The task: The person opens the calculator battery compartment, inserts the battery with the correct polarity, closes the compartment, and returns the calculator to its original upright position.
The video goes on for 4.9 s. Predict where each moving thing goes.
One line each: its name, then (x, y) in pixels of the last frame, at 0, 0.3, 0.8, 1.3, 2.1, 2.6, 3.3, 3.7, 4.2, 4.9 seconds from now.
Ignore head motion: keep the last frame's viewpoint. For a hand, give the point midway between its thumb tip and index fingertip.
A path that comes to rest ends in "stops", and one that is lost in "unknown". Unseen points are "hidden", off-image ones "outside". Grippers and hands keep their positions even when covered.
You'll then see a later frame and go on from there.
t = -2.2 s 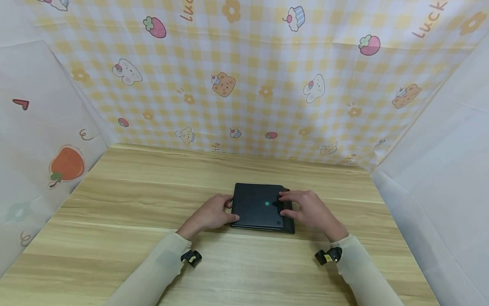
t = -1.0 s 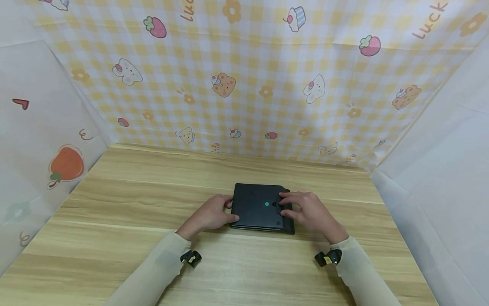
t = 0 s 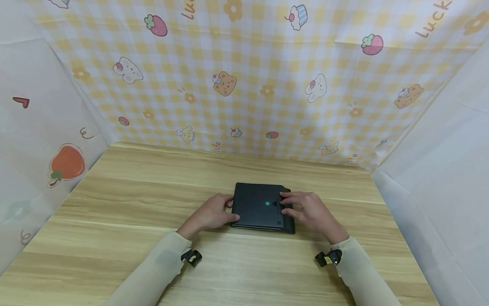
right hand: (279, 210) (279, 209) (279, 209) (281, 209) (282, 201) (282, 197) (282, 197) (283, 196) (286, 194) (292, 190)

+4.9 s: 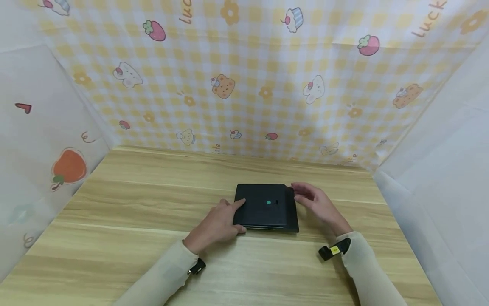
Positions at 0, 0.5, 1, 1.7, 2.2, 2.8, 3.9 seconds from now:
black and gray desktop calculator: (265, 207) (268, 204) (272, 199) (271, 193) (269, 189) (272, 188) (271, 196)
left hand: (243, 216) (243, 215) (243, 210) (242, 207) (242, 208) (242, 199) (240, 211)
right hand: (292, 191) (297, 186) (301, 180) (304, 179) (305, 178) (306, 176) (302, 173)

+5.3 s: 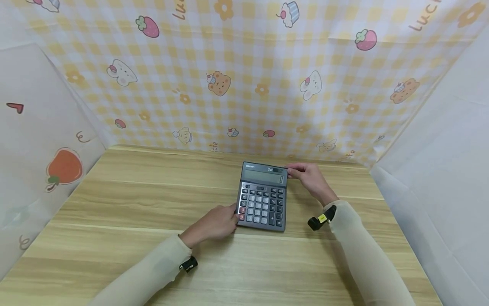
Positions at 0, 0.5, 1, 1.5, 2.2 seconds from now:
left hand: (238, 211) (244, 222) (243, 225) stops

